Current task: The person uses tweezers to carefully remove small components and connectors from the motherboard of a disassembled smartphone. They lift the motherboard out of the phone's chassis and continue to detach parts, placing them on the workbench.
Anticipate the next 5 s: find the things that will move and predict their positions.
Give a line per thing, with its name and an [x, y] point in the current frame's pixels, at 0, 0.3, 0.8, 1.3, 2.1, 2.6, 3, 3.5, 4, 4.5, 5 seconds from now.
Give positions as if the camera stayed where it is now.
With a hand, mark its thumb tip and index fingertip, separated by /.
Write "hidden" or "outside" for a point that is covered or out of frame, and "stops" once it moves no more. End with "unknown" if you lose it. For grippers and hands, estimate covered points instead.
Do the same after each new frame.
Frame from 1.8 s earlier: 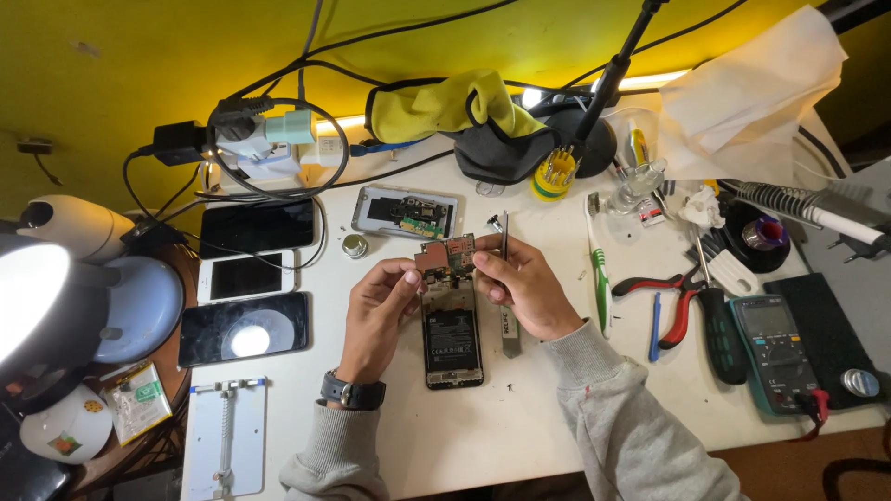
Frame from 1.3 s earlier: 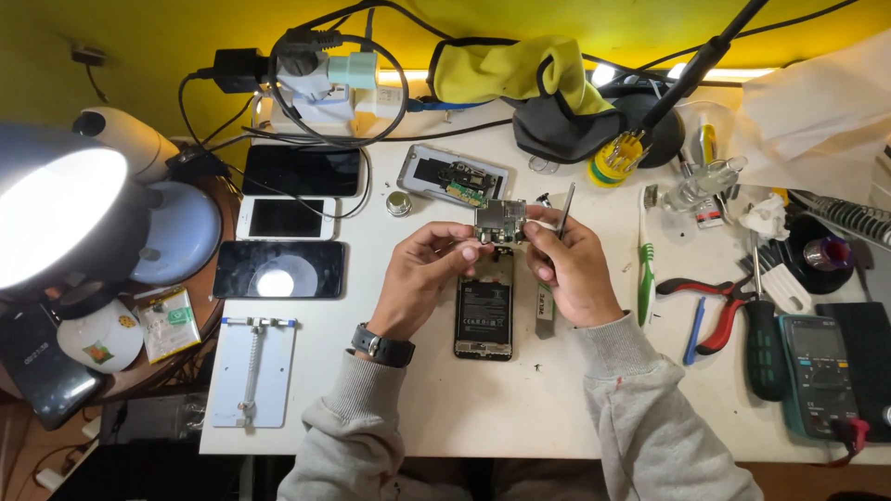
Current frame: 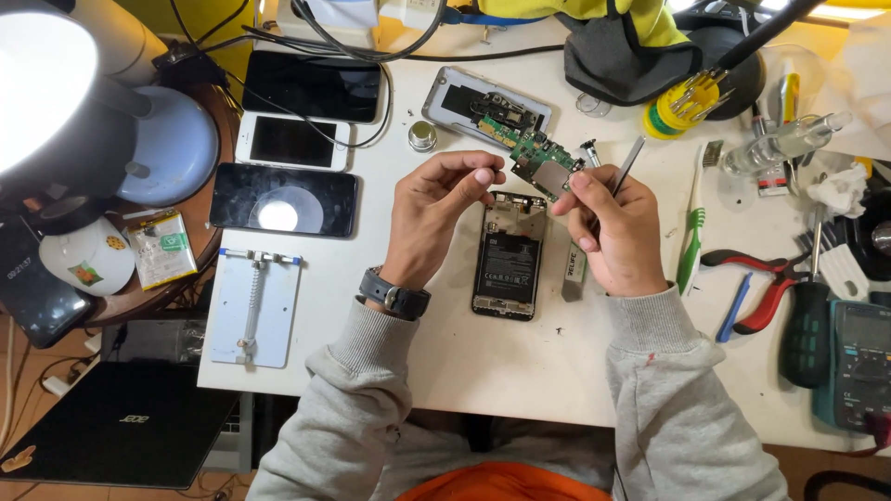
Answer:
green phone motherboard: [546, 166] [539, 171] [540, 196] [534, 216] [531, 217] [540, 210] [535, 217] [537, 222] [554, 210] stops
metal tweezers: [617, 181] [613, 182] [602, 183] [575, 192] [566, 197] [572, 184] [564, 186] [560, 188] [581, 174] stops
left hand: [489, 172]/[490, 158] [497, 175]/[495, 156] [508, 183]/[513, 167] [511, 188]/[514, 172] [516, 194]/[520, 181] [509, 182]/[516, 163] [524, 202]/[526, 189] [524, 200]/[527, 183] [537, 216]/[540, 198] stops
right hand: [580, 176]/[577, 185] [570, 178]/[568, 190] [566, 184]/[569, 180] [548, 201]/[541, 190] [537, 203]/[534, 192] [543, 201]/[540, 191] [536, 197]/[534, 189] [537, 204]/[533, 198] [555, 183]/[551, 182] [553, 191]/[557, 188] [560, 187]/[557, 186]

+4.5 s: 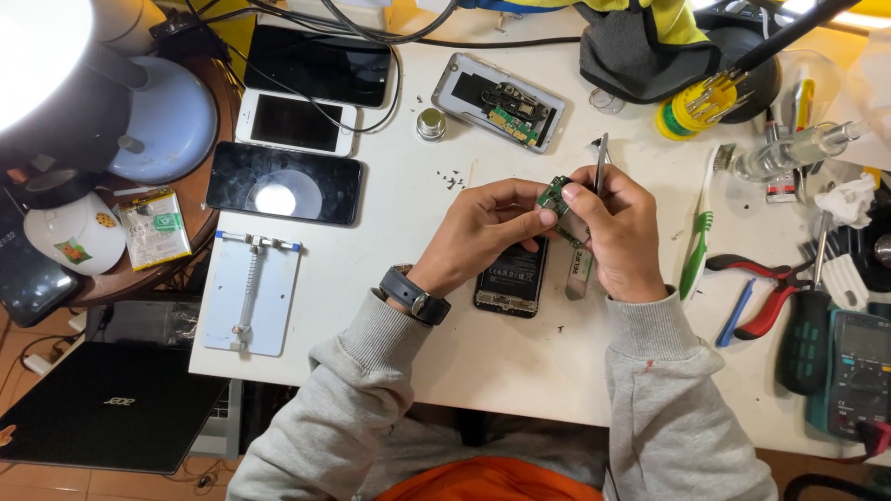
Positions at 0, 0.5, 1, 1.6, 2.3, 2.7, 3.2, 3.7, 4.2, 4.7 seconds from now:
green phone motherboard: [567, 210] [567, 211] [567, 211] [569, 212] [552, 194] [548, 196] [536, 202] [536, 203] stops
metal tweezers: [599, 174] [600, 175] [597, 176] [601, 170] [625, 161] [683, 172] [635, 154] [633, 158] [626, 163] [622, 161]
left hand: [553, 218]/[557, 196] [552, 217]/[557, 197] [553, 221]/[558, 203] [550, 217]/[553, 198] [531, 198]/[547, 179] [528, 195]/[545, 186] [526, 188]/[539, 198] [534, 194]/[547, 192] [532, 193]/[545, 192] [533, 202]/[538, 193]
right hand: [565, 188]/[568, 184] [573, 183]/[569, 182] [567, 183]/[569, 187] [583, 180]/[569, 183] [611, 164]/[591, 165] [721, 153]/[686, 156] [605, 169]/[631, 131] [585, 180]/[634, 137] [582, 179]/[629, 157] [577, 178]/[625, 143]

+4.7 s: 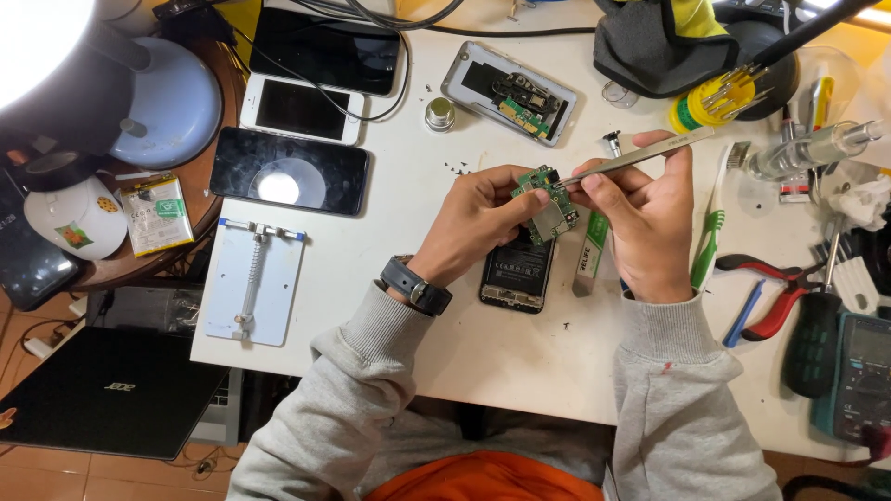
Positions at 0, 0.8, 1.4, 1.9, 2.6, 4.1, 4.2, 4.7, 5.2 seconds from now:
green phone motherboard: [544, 203] [541, 204] [539, 206] [540, 204] [542, 194] [533, 162] [533, 169] [547, 175] [547, 181]
metal tweezers: [636, 156] [630, 158] [639, 155] [635, 155] [670, 144] [575, 144] stops
green and white metal pry tool: [592, 246] [592, 246] [592, 246] [592, 246] [592, 246] [611, 172] [609, 135] [649, 148] [608, 165]
left hand: [544, 196]/[549, 187] [545, 191]/[548, 184] [542, 192]/[545, 185] [542, 193]/[547, 186] [540, 183]/[545, 176] [514, 157]/[531, 160] [517, 162]/[533, 160] [526, 169]/[540, 151] [536, 176]/[550, 159]
right hand: [589, 173]/[639, 138] [586, 172]/[630, 143] [592, 170]/[639, 141] [594, 170]/[638, 141] [622, 161]/[671, 126] [684, 153]/[685, 113] [694, 129]/[685, 112] [649, 141]/[668, 126] [592, 161]/[630, 155]

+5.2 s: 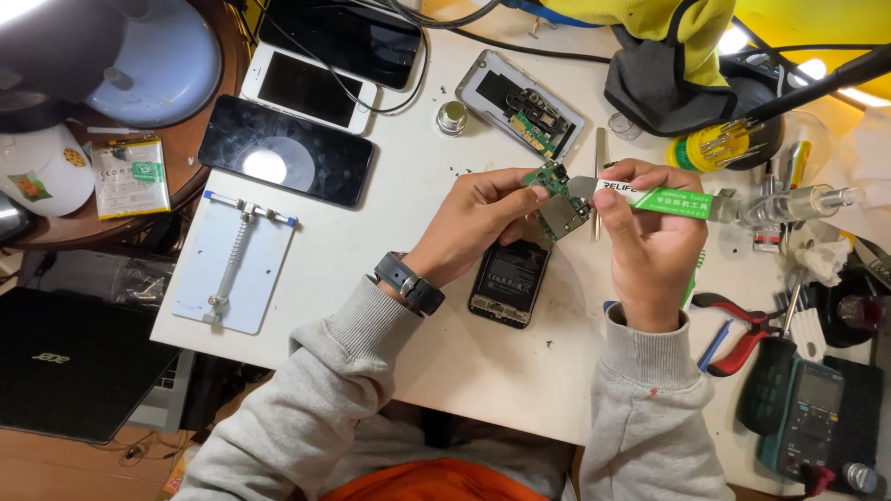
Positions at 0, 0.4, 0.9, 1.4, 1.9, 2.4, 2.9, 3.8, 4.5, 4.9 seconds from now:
green and white metal pry tool: [654, 199] [648, 198] [650, 199] [635, 196] [629, 199] [626, 207] [629, 204] [632, 201] [630, 194] [590, 217]
left hand: [546, 195]/[560, 180] [541, 196]/[553, 178] [541, 198]/[554, 181] [541, 192]/[554, 177] [545, 194]/[552, 181] [548, 188]/[546, 188] [558, 185]/[555, 189] [550, 187]/[548, 187] [542, 181]/[542, 177] [543, 185]/[541, 179]
right hand: [604, 188]/[639, 187] [596, 189]/[628, 187] [600, 191]/[629, 188] [592, 190]/[623, 187] [587, 187]/[615, 182] [584, 192]/[604, 190] [585, 189]/[604, 187] [584, 189]/[601, 185] [616, 185]/[609, 197] [567, 212]/[586, 207]

